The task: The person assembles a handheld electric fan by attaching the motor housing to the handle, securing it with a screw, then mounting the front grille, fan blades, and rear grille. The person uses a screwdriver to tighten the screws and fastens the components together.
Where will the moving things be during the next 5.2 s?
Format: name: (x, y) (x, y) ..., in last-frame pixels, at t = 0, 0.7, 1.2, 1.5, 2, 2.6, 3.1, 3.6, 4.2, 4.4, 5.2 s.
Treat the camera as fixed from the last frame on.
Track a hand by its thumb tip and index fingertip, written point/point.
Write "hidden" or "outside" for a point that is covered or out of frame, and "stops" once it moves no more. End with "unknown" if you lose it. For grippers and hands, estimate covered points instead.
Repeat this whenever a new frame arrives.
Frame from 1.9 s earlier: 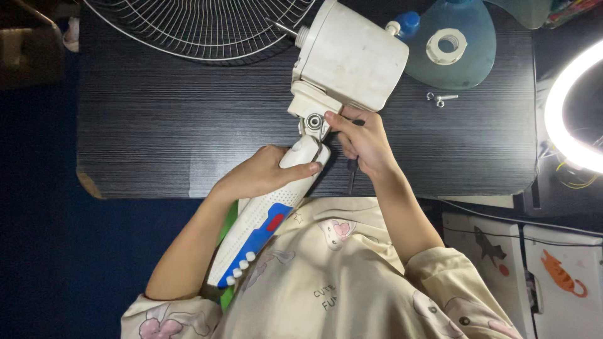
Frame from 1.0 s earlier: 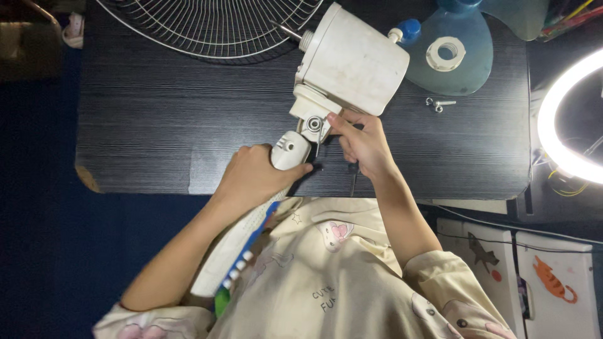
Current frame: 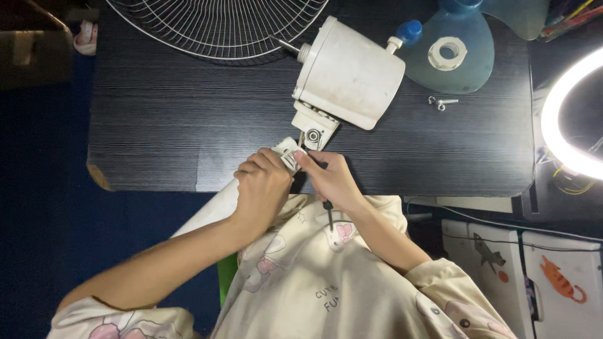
white fan handle with blue button panel: (229, 202) (244, 226) (241, 227) (233, 226) (233, 205) (186, 196) (180, 178) (189, 166) (187, 153) (188, 153) (199, 148)
white fan motor housing: (350, 75) (350, 75) (350, 75) (361, 80) (350, 87) (377, 89) (386, 85) (391, 85) (394, 87) (394, 85) (382, 84)
black-handled screwdriver: (327, 202) (324, 194) (337, 150) (342, 97) (351, 10) (457, 37) (448, 57) (440, 77) (444, 97) (445, 96) (427, 104)
left hand: (268, 166)/(256, 162) (286, 191)/(273, 146) (285, 194)/(278, 164) (285, 197)/(275, 161) (278, 201)/(257, 150) (263, 173)/(259, 131) (257, 176)/(260, 130) (258, 161)/(266, 126) (255, 142)/(280, 119) (264, 143)/(281, 117) (278, 146)/(288, 117)
right hand: (296, 154)/(295, 170) (294, 154)/(292, 157) (310, 148)/(309, 148) (267, 47)/(282, 32) (291, 34)/(296, 31) outside (420, 4)/(417, 7) (435, 40)/(429, 38) (442, 52)/(438, 45) (442, 50)/(437, 46) (425, 57)/(421, 51)

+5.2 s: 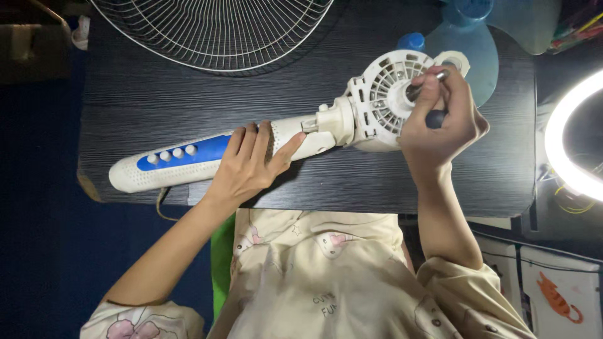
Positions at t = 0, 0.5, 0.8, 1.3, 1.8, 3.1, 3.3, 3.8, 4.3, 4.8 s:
white fan handle with blue button panel: (217, 156) (217, 158) (213, 157) (206, 163) (217, 176) (236, 181) stops
white fan motor housing: (392, 100) (380, 104) (379, 104) (362, 93) (354, 91) (356, 92) (356, 93) (360, 87) stops
black-handled screwdriver: (435, 119) (414, 117) (418, 119) (452, 83) (444, 63) (443, 54) (443, 54) (392, 38) (479, 130) (457, 139)
left hand: (290, 156)/(303, 129) (287, 147)/(315, 111) (289, 151)/(314, 110) (291, 153)/(296, 83) (296, 153)/(291, 87) (313, 139)/(292, 94) (317, 141)/(293, 95) (316, 143)/(293, 99) stops
right hand: (434, 76)/(430, 70) (409, 76)/(414, 68) (410, 80)/(419, 63) (375, 21)/(378, 26) (361, 17)/(365, 24) (354, 16)/(359, 26) (354, 17)/(359, 27) (385, 17)/(386, 25) (465, 127)/(461, 123) (439, 133)/(444, 127)

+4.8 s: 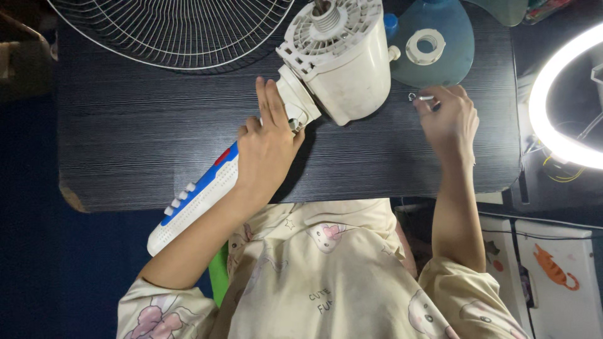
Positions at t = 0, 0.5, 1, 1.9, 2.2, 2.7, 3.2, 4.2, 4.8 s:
black-handled screwdriver: (436, 106) (404, 132) (369, 151) (373, 155) (373, 149) (376, 153) (372, 149) (447, 161) (384, 177)
silver bolt: (426, 98) (426, 98) (426, 98) (426, 98) (426, 98) (426, 98) (426, 98) (416, 100) (338, 149)
small metal washer: (412, 96) (390, 107) (358, 113) (296, 126) (295, 126) (295, 125) hidden hidden hidden
right hand: (418, 103)/(422, 96) (388, 116)/(392, 119) (305, 135)/(298, 123) (304, 136)/(299, 127) (303, 133)/(297, 124) (306, 130)/(304, 128) (304, 137)/(298, 124) (409, 102)/(417, 97) (350, 157)/(354, 153)

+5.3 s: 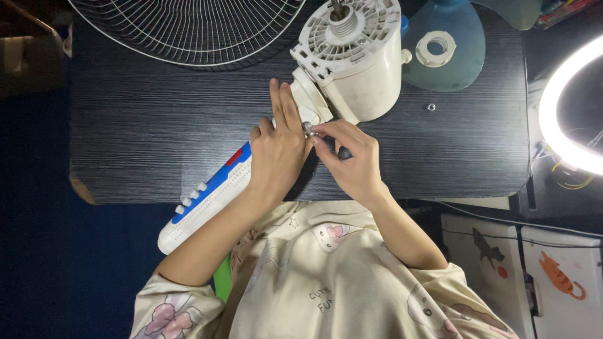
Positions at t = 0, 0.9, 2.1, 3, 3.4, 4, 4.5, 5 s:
white fan handle with blue button panel: (235, 176) (233, 176) (233, 174) (236, 175) (238, 173) (239, 172) (248, 179) (279, 152)
white fan motor housing: (351, 61) (351, 61) (351, 61) (351, 61) (353, 53) (357, 52) stops
black-handled screwdriver: (345, 153) (389, 165) (462, 178) (353, 194) (329, 177) (321, 176) (322, 182) (344, 134)
small metal nut: (431, 107) (431, 107) (428, 107) (418, 109) (418, 109) (418, 109) (418, 109) hidden
left hand: (309, 138)/(280, 88) (308, 132)/(279, 88) (308, 128)/(279, 84) (298, 126)/(280, 87) (290, 125)/(282, 86) (292, 127)/(284, 88) (328, 164)/(297, 86) (433, 142)/(441, 129)
right hand: (314, 141)/(314, 129) (314, 138)/(326, 139) (428, 112)/(431, 109) (313, 129)/(316, 133) (313, 126)/(318, 131) (315, 125)/(321, 126) (317, 125)/(316, 119) (319, 127)/(324, 130)

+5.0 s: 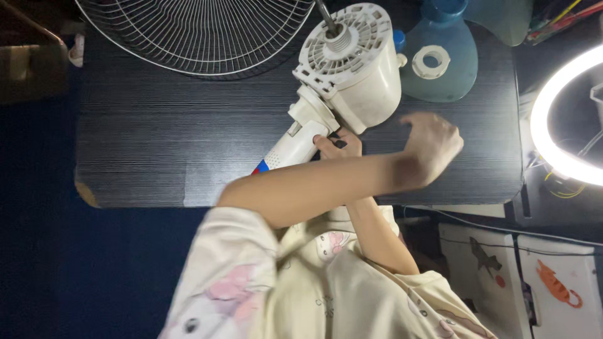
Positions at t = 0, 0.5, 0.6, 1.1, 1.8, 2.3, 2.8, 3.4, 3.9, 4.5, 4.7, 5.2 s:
white fan handle with blue button panel: (278, 160) (260, 189) (259, 189) (272, 199) (266, 208) (271, 209) (257, 207) (254, 197) (259, 195) (271, 194) (273, 196) (275, 199)
white fan motor housing: (351, 68) (357, 71) (357, 74) (372, 69) (381, 68) (382, 66) (356, 65) (327, 54) (324, 52) (327, 57) (328, 62) (329, 69)
black-handled screwdriver: (340, 144) (344, 148) (343, 148) (332, 189) (331, 191) (335, 190) (334, 190) (385, 173) (324, 144) (295, 110) (289, 118) (276, 123)
left hand: (424, 151)/(431, 140) (421, 127)/(424, 128) (430, 134)/(431, 138) (281, 112)/(286, 97) (303, 131)/(310, 124) (301, 138)/(310, 116) (316, 167)/(293, 94) (298, 153)/(298, 138) (297, 152)/(296, 138) (291, 142)/(296, 135) (290, 143)/(295, 138) (287, 143)/(293, 137)
right hand: (316, 137)/(321, 140) (322, 142)/(322, 135) (322, 143)/(323, 135) (335, 149)/(337, 147) (341, 159)/(330, 145) (342, 158)/(335, 146) (327, 155)/(333, 158) (465, 181)/(431, 196) (366, 150)/(374, 170) (294, 119)/(284, 116) (286, 124)/(271, 123) (262, 138)/(254, 107)

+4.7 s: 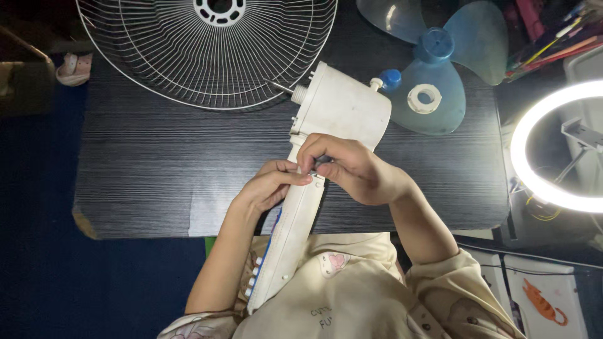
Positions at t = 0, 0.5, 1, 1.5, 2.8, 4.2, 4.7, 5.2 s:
black-handled screwdriver: (321, 163) (310, 168) (309, 167) hidden (333, 158) (313, 170) (314, 162) (326, 158)
left hand: (306, 178)/(310, 173) (301, 178)/(306, 172) (300, 179)/(306, 174) (301, 177)/(307, 169) (314, 179)/(314, 167) (315, 176)/(319, 178) stops
right hand: (318, 168)/(306, 168) (297, 181)/(292, 154) (304, 177)/(307, 153) (321, 181)/(292, 157) (311, 170)/(326, 148) (312, 180)/(308, 161) (314, 166)/(302, 151) (302, 168)/(310, 150)

